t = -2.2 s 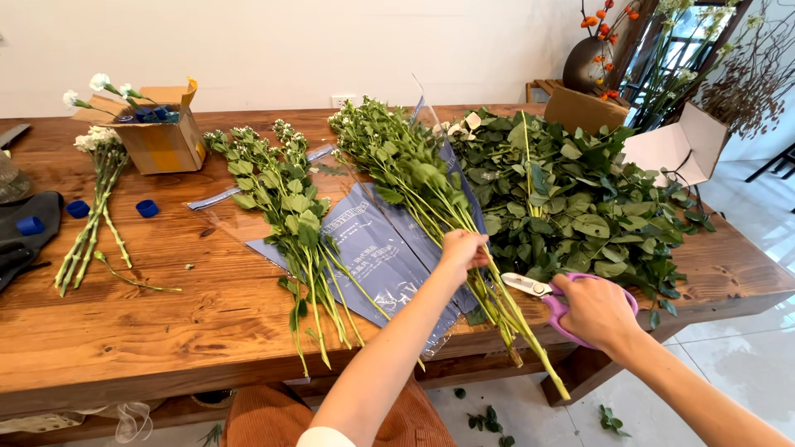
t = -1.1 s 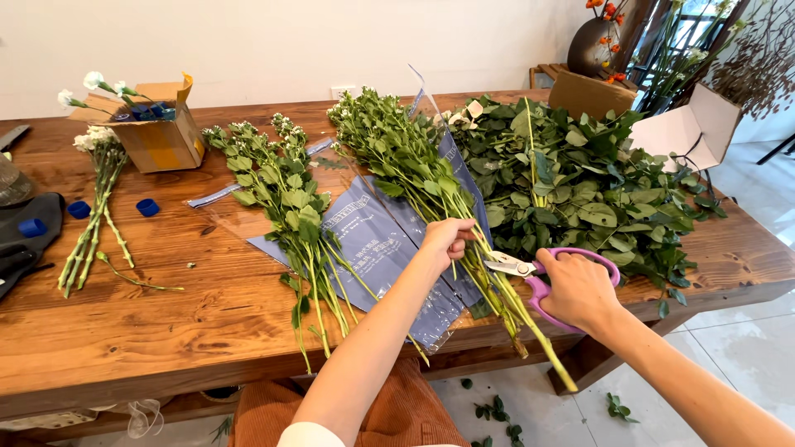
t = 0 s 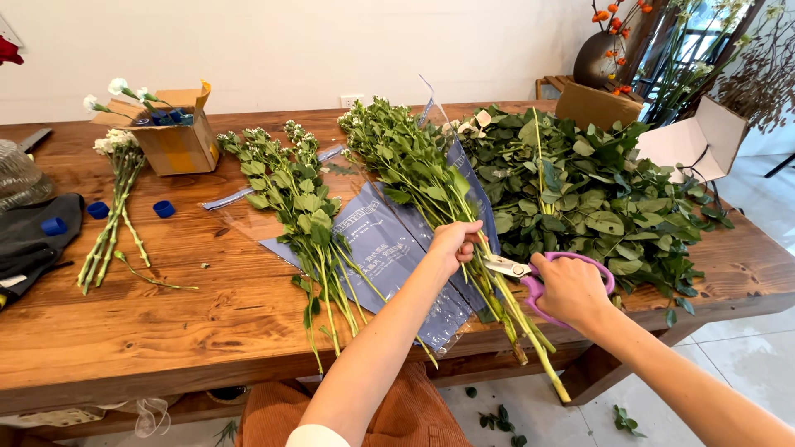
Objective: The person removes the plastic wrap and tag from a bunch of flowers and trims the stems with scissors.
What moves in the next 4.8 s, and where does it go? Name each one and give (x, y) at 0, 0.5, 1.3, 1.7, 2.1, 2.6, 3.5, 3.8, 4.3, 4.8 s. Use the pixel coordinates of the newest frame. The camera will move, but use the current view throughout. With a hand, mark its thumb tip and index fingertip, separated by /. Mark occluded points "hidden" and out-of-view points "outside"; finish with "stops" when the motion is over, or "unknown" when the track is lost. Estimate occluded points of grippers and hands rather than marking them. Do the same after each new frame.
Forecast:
purple-handled scissors: (537, 276) (515, 286) (516, 279) (552, 252) (517, 255) (545, 286) (598, 287) (553, 306) (540, 308) (504, 288)
long branched flower stalk: (482, 257) (477, 261) (478, 248) (500, 231) (473, 229) (472, 263) (474, 264) (476, 263) (472, 270) (462, 265)
leafy white flower sprig: (425, 181) (418, 178) (302, 147) (301, 199) (302, 211) hidden hidden hidden hidden hidden
leafy white flower sprig: hidden hidden hidden hidden hidden (411, 190) (421, 190) (425, 184) (430, 186) (375, 13)
left hand: (484, 221)/(478, 230) (444, 201)/(448, 207) (334, 177)/(345, 194) (346, 224)/(331, 228) (488, 217)/(475, 228) (467, 248)/(461, 245) (475, 244)/(466, 243) (477, 242)/(473, 239) (481, 241)/(476, 235) (415, 64)/(415, 49)
right hand: (548, 297)/(539, 273) (491, 306)/(506, 293) (485, 290)/(501, 278) (518, 262)/(527, 254) (507, 281)/(506, 249) (542, 299)/(538, 290) (575, 269)/(585, 289) (557, 323)/(543, 298) (551, 328)/(540, 304) (484, 301)/(502, 300)

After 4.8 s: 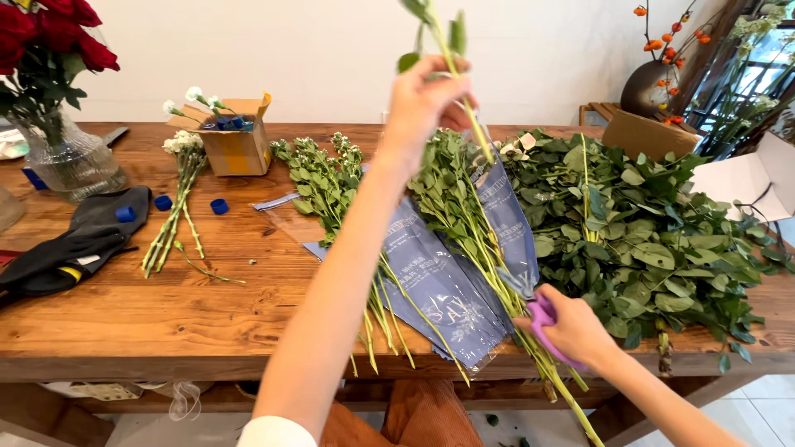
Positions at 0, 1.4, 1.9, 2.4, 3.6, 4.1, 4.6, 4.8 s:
purple-handled scissors: (539, 310) (539, 275) (516, 290) (478, 273) (575, 316) (571, 308) (549, 302) (513, 296)
long branched flower stalk: (497, 283) (502, 275) hidden hidden (494, 276) (504, 279) (471, 245) (418, 260)
leafy white flower sprig: hidden (452, 199) (408, 120) (369, 130) hidden hidden hidden hidden
leafy white flower sprig: hidden hidden hidden hidden (461, 198) (471, 200) (446, 135) (421, 103)
left hand: (470, 85)/(472, 71) (464, 193)/(468, 202) (442, 163)/(446, 164) (407, 175)/(407, 178) (502, 257)/(490, 243) (508, 242)/(500, 241) (466, 166)/(461, 161) (461, 172)/(453, 166)
right hand: (517, 322)/(535, 323) (515, 288)/(524, 270) (516, 252)/(484, 289) (463, 235)/(457, 273) (569, 326)/(565, 319) (576, 329)/(563, 302) (524, 307)/(538, 304) (493, 254)/(468, 280)

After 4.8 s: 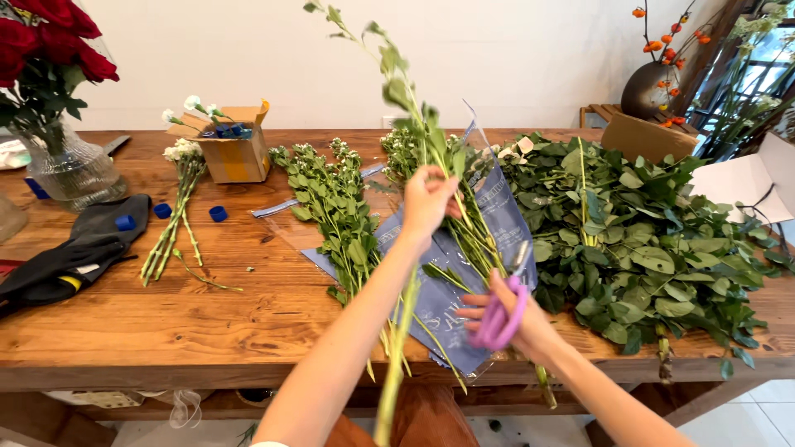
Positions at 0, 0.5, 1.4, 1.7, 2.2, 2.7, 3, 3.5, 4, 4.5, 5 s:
purple-handled scissors: (506, 303) (435, 303) (451, 285) (539, 245) (605, 296) (611, 299) (588, 292) (585, 291) (585, 314) (575, 314) (574, 312)
long branched flower stalk: (412, 267) (411, 290) (437, 270) (499, 251) (546, 271) (552, 252) (541, 253) (508, 266) (506, 279) (504, 284) (508, 289)
leafy white flower sprig: (412, 112) (441, 140) (341, 223) hidden hidden hidden hidden hidden hidden hidden hidden
leafy white flower sprig: hidden hidden hidden hidden (483, 201) (463, 160) (468, 164) (428, 137) (421, 150) (424, 157) (425, 158)
left hand: (453, 179)/(446, 173) (476, 183)/(468, 170) (408, 241)/(408, 239) (455, 177)/(465, 182) (511, 233)/(488, 229) (480, 159)/(484, 160) (465, 148)/(469, 149) (458, 153)/(448, 147) (436, 159)/(429, 155) (439, 165)/(415, 166) (438, 161)/(426, 167)
right hand: (484, 261)/(461, 287) (399, 314)/(427, 302) (422, 307)/(442, 283) (493, 272)/(513, 240) (575, 322)/(583, 303) (591, 327)/(599, 307) (561, 318)/(572, 290) (559, 303)/(568, 285) (589, 340)/(577, 304) (584, 340)/(573, 300) (582, 334)/(574, 306)

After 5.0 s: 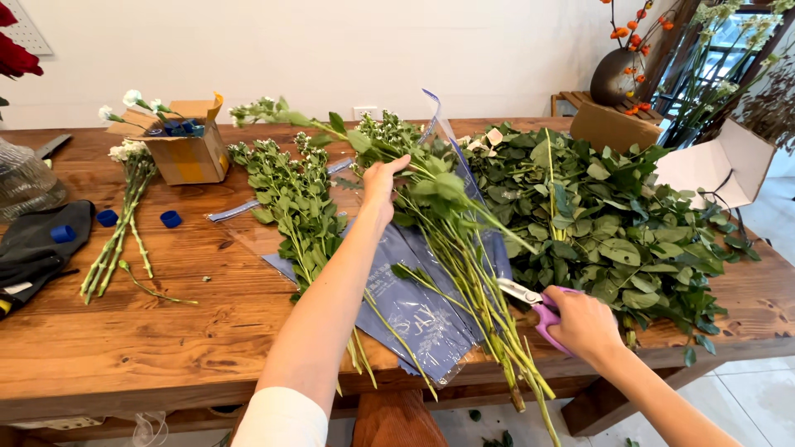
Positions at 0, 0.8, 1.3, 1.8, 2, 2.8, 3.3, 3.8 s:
purple-handled scissors: (547, 308) (551, 307) (548, 312) (537, 318) (535, 305) (536, 272) (553, 285) (566, 203)
long branched flower stalk: (479, 283) (479, 283) (479, 283) (479, 283) (490, 293) (496, 248) (496, 259) (531, 206)
leafy white flower sprig: (391, 155) (387, 168) (423, 135) (407, 136) (370, 144) (329, 245) (329, 245) hidden
leafy white flower sprig: hidden hidden hidden hidden hidden (435, 178) (436, 174) (452, 126)
left hand: (406, 158)/(394, 164) (399, 158)/(393, 164) (442, 127)/(428, 136) (412, 123)/(392, 131) (375, 131)/(366, 132) (477, 211)/(470, 216) (472, 209)/(469, 207) (485, 150)/(481, 148)
right hand: (555, 329)/(547, 302) (556, 327)/(540, 303) (550, 339)/(547, 299) (542, 338)/(543, 314) (503, 318)/(523, 316) (512, 295)/(523, 271) (519, 304)/(542, 294) (564, 215)/(564, 204)

